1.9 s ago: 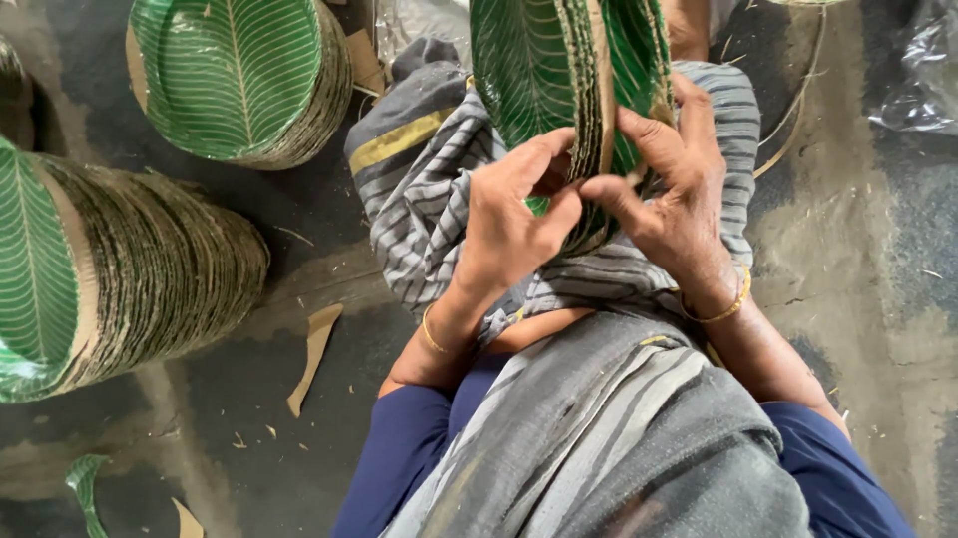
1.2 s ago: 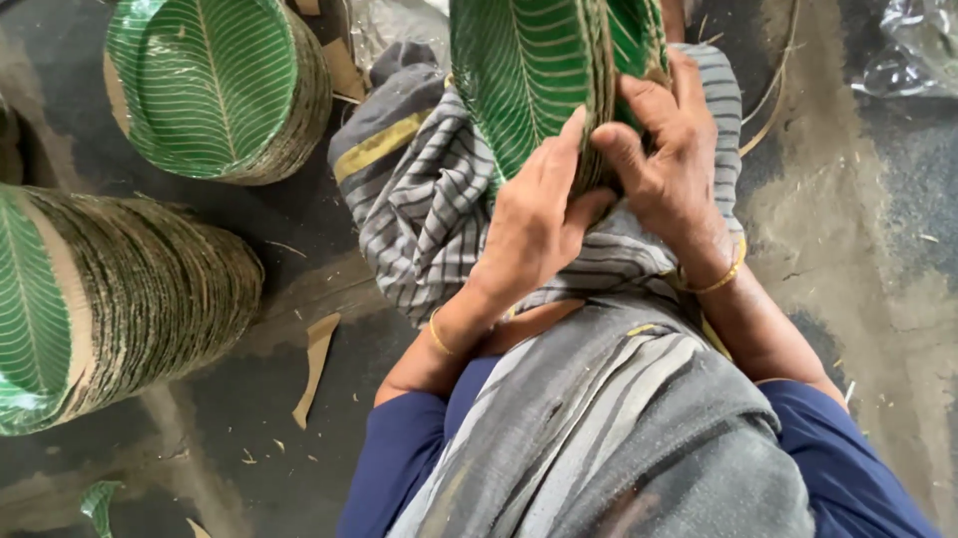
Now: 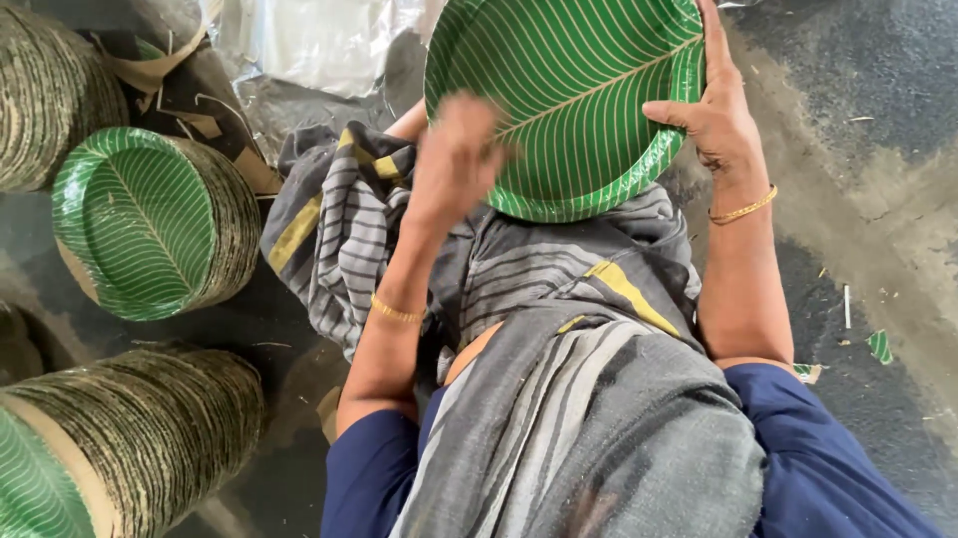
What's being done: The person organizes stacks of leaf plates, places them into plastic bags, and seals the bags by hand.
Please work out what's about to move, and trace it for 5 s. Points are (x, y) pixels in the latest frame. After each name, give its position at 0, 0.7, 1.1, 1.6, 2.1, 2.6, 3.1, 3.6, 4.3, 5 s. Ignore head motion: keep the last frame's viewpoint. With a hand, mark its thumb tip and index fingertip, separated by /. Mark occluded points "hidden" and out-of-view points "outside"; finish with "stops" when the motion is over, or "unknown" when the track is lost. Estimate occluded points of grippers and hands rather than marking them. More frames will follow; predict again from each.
stack of green leaf plates: (566, 93) (609, 94) (604, 103) (601, 106) (576, 123) (506, 94) (452, 110) (448, 99) (597, 77) (558, 91)
left hand: (499, 153)/(493, 133) (504, 112)/(487, 94) (510, 71)/(496, 46) (493, 93)/(486, 52) (477, 111)/(470, 93) (449, 131)/(437, 131) (441, 145)/(438, 153) (447, 159)/(433, 145) (501, 71)/(467, 54) (406, 45)/(392, 43)
right hand: (646, 114)/(688, 8) (535, 130)/(590, 34) (546, 157)/(562, 53) (497, 178)/(503, 96) (553, 154)/(546, 105) outside outside/(435, 9) outside (695, 105)/(697, 37) (473, 129)/(493, 36)

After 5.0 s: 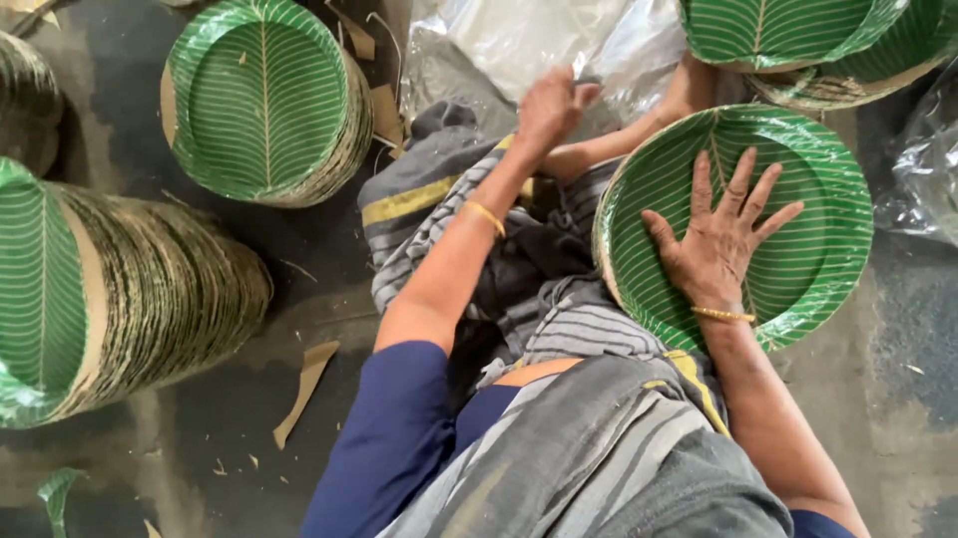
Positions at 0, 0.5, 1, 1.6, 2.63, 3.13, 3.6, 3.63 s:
stack of green leaf plates: (733, 227) (728, 221) (724, 217) (715, 222) (723, 232) stops
clear plastic bag: (599, 67) (579, 55) (565, 56) (602, 99) (691, 219) (702, 219) (753, 213) (753, 215)
clear plastic bag: hidden hidden hidden (519, 121) (542, 205) (543, 195) (481, 44) (459, 38)
left hand: (598, 97)/(585, 88) (559, 69)/(556, 61) (548, 50)/(548, 54) (586, 59)/(594, 34) (722, 288)/(713, 244) (706, 264)/(698, 251) (442, 26)/(446, 49) (437, 11)/(443, 35)
right hand: (642, 214)/(707, 150) (634, 200)/(698, 143) (626, 200)/(688, 137) (638, 204)/(687, 146) (727, 250)/(733, 261) (727, 250)/(726, 264) (804, 274)/(804, 284) (805, 274)/(804, 285)

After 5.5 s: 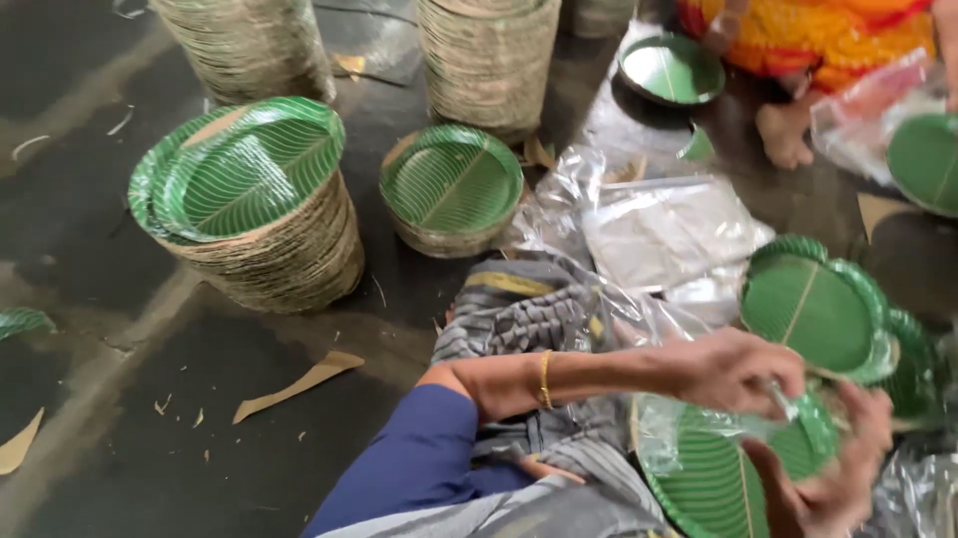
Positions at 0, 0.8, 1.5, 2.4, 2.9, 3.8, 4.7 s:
stack of green leaf plates: (737, 471) (737, 471) (737, 471) (737, 471) (761, 486) (817, 485) (923, 524)
clear plastic bag: (718, 411) (808, 386) (800, 363) (794, 390) (763, 472) (799, 480) (901, 525)
left hand: (773, 413)/(788, 386) (690, 292)/(715, 284) (696, 310)/(731, 304) (700, 349)/(681, 332) (674, 447)/(661, 437) (609, 400)/(602, 399) (605, 368)/(600, 365)
right hand: (761, 446)/(856, 411) (920, 475)/(943, 472) (841, 455)/(857, 448) (866, 494)/(899, 453) outside outside outside

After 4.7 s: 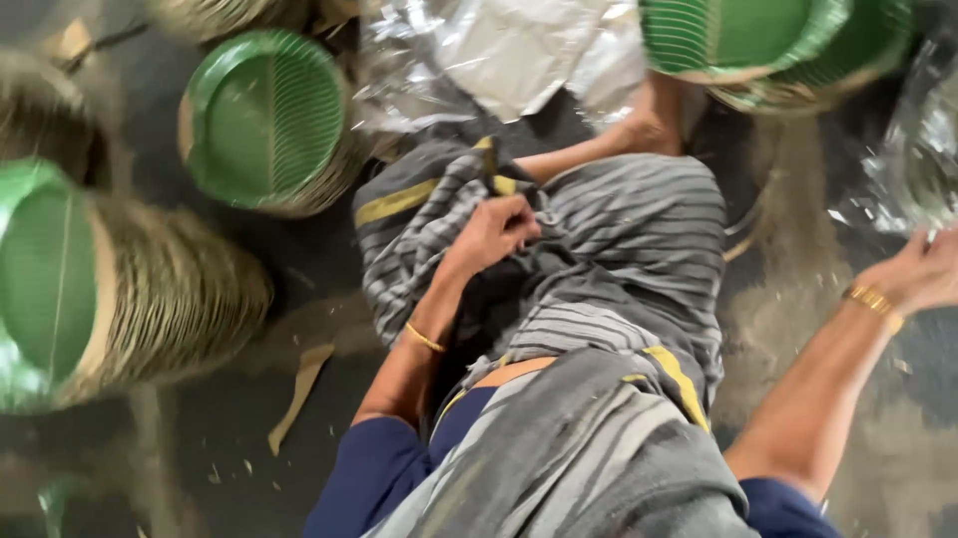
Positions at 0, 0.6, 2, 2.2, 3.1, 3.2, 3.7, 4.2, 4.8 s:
small bunch of crumpled green leaf plates: (741, 27) (741, 27) (741, 27) (741, 27) (797, 192) (748, 206) (723, 200) (711, 189) (716, 193)
thin stack of green leaf plates: (266, 120) (279, 114) (777, 233) (736, 215) (714, 292) (726, 322) hidden hidden hidden
left hand: (532, 228)/(526, 228) (337, 122)/(339, 117) (591, 251)/(629, 256) (606, 153)/(636, 154) (664, 245)/(681, 246) (647, 289)/(652, 291) (745, 273)/(753, 190) (752, 258)/(751, 178) (748, 281)/(764, 196)
right hand: outside (627, 233)/(640, 213) (957, 320)/outside unknown

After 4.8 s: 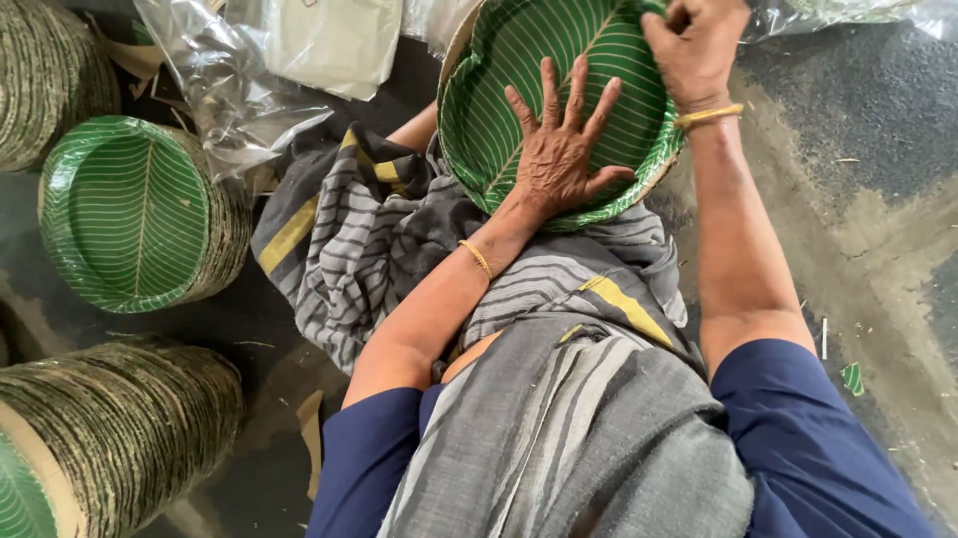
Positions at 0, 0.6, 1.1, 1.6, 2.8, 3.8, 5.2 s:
small bunch of crumpled green leaf plates: (566, 102) (548, 110) (562, 104) (562, 99) (552, 102) (543, 107) (460, 86)
left hand: (637, 174)/(614, 81) (640, 159)/(595, 72) (643, 169)/(604, 75) (643, 179)/(610, 81) (644, 163)/(609, 80) (643, 164)/(587, 72) (221, 188)/(217, 193)
right hand: (648, 21)/(673, 27) (661, 82)/(660, 85) (668, 73)/(681, 38) (621, 32)/(639, 8) (659, 107)/(673, 107) (661, 40)/(686, 17) (544, 127)/(535, 71)

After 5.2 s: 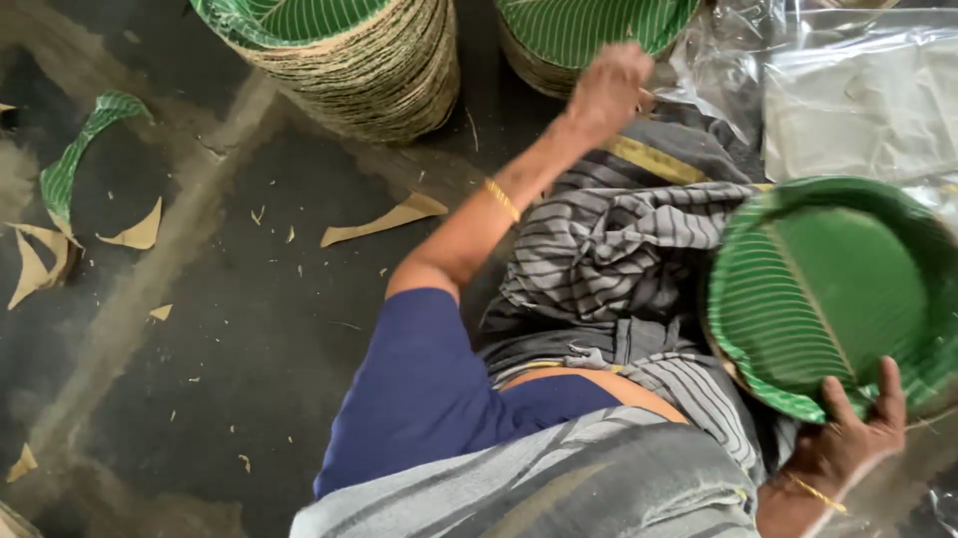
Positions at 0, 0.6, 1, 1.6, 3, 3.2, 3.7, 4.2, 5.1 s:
small bunch of crumpled green leaf plates: (838, 299) (831, 295) (844, 300) (850, 303) (957, 352) (954, 339) (948, 337) (949, 343) (939, 350)
small bunch of green leaf plates: (591, 22) (591, 22) (599, 27) (612, 36) (924, 302) (908, 295) (914, 293) (906, 294) (907, 289)
left hand: (645, 91)/(636, 87) (577, 17)/(575, 23) unknown
right hand: (830, 386)/(888, 368) (821, 384)/(876, 361) (836, 388)/(892, 367) (841, 392)/(898, 373) (896, 375)/(926, 337) (865, 350)/(916, 327) (792, 352)/(887, 332) (797, 353)/(882, 339) (800, 360)/(875, 341)

